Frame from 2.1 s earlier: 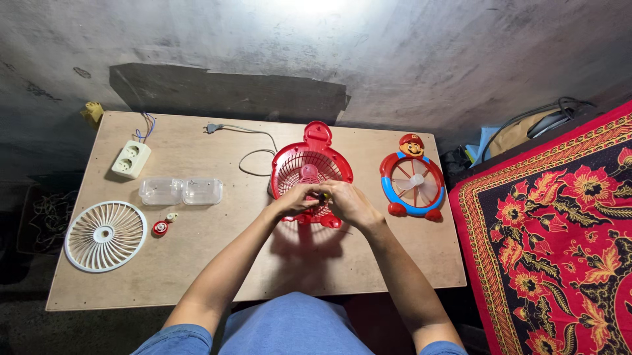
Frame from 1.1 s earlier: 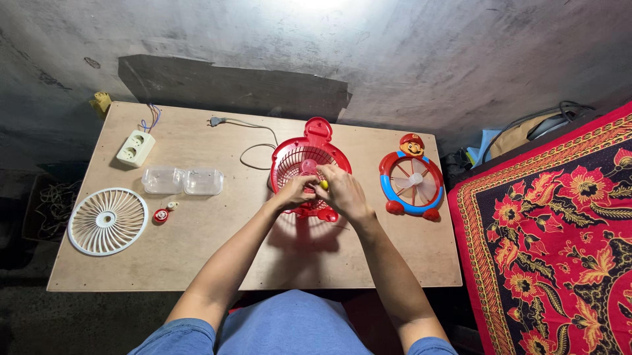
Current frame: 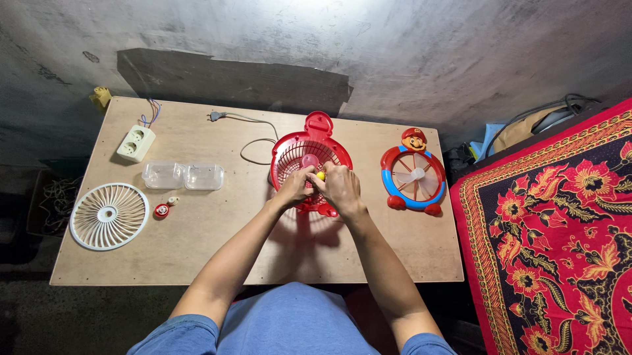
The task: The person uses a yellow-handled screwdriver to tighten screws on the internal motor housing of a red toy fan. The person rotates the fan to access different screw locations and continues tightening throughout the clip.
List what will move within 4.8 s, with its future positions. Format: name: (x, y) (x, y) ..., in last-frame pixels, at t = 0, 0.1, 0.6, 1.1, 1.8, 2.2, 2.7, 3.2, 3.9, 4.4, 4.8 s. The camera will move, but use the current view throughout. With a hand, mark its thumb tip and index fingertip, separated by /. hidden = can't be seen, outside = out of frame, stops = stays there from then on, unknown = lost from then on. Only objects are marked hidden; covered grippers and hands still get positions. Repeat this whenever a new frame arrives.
left hand: (315, 188)/(313, 173) (318, 187)/(313, 173) (312, 189)/(316, 176) (311, 191)/(318, 164) (315, 189)/(317, 163) (316, 186)/(322, 171) (312, 188)/(325, 166) (318, 186)/(315, 172) (314, 186)/(317, 171) (313, 184)/(323, 175) (314, 185)/(316, 166)
right hand: (310, 177)/(328, 175) (310, 176)/(323, 172) (310, 188)/(309, 167) (320, 182)/(316, 172) (315, 180)/(320, 168) (314, 183)/(317, 164) (321, 185)/(314, 171) (314, 173)/(328, 170) (309, 173)/(327, 168) (314, 180)/(312, 163) (311, 174)/(322, 166)

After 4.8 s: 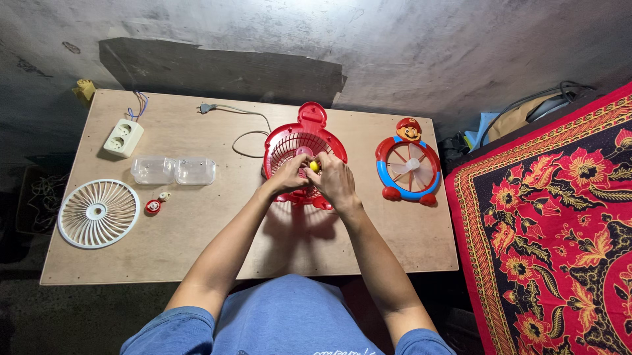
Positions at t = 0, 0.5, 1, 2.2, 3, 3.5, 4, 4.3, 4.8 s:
right hand: (306, 170)/(317, 161) (304, 172)/(314, 151) (314, 170)/(310, 157) (310, 177)/(307, 158) (310, 176)/(303, 162) (307, 168)/(319, 166) (308, 178)/(305, 153) (309, 168)/(325, 167) (314, 180)/(308, 161)

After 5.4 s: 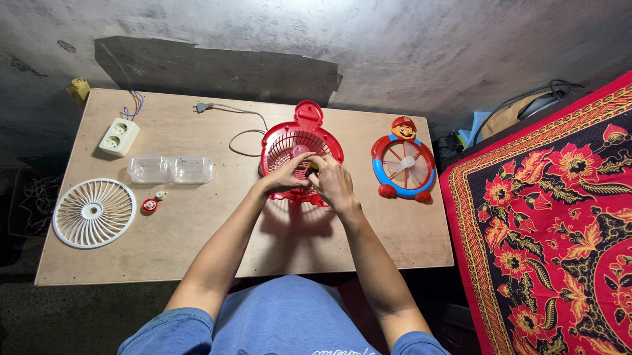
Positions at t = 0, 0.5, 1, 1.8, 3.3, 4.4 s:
left hand: (308, 183)/(315, 153) (307, 180)/(308, 166) (301, 187)/(315, 161) (306, 187)/(314, 159) (307, 182)/(308, 164) (301, 186)/(312, 166)

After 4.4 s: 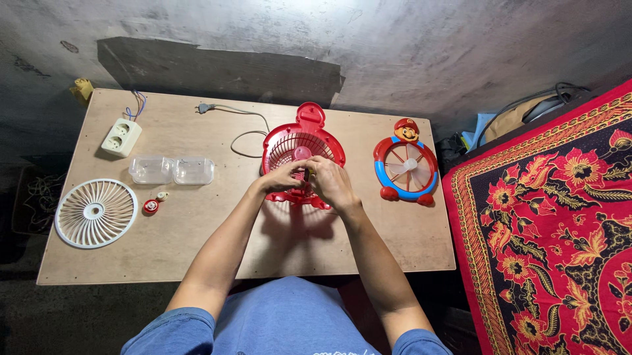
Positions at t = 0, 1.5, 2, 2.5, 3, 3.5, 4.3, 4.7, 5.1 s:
yellow-handled screwdriver: (310, 172) (313, 165) (318, 162) (320, 162) (310, 167) (313, 170) (303, 171) stops
left hand: (303, 185)/(314, 166) (308, 179)/(306, 170) (291, 179)/(290, 162) (289, 185)/(292, 173) (299, 191)/(304, 166) (302, 183)/(305, 174) (297, 185)/(306, 181) (300, 185)/(310, 164) (296, 181)/(303, 169)
right hand: (311, 176)/(303, 165) (305, 168)/(318, 160) (315, 168)/(320, 149) (316, 168)/(321, 150) (309, 174)/(309, 155) (304, 169)/(317, 165) (297, 175)/(306, 159) (303, 167)/(304, 169) (299, 175)/(294, 156)

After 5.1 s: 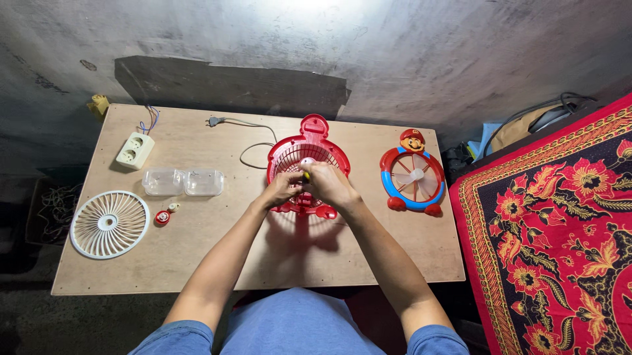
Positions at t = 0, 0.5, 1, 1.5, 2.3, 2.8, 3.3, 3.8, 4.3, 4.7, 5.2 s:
right hand: (303, 184)/(298, 165) (303, 178)/(304, 176) (310, 186)/(301, 176) (304, 177)/(313, 176) (298, 180)/(312, 165) (306, 182)/(306, 165) (304, 173)/(313, 165) (307, 179)/(312, 159) (308, 175)/(313, 164) stops

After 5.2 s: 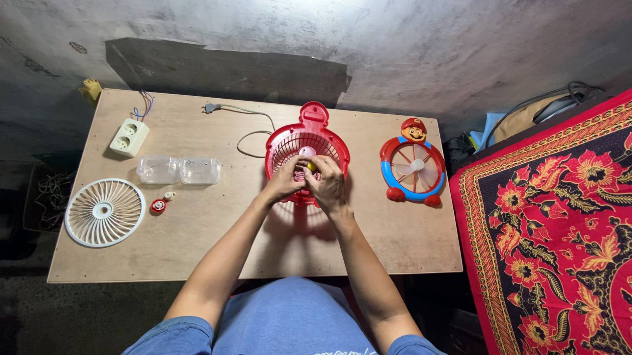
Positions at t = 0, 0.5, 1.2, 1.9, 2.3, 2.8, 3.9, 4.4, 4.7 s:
left hand: (308, 181)/(308, 161) (304, 178)/(304, 167) (304, 181)/(313, 168) (307, 185)/(316, 166) (309, 183)/(308, 174) (303, 182)/(316, 167) (307, 181)/(315, 172) (312, 181)/(309, 165) (308, 187)/(317, 169)

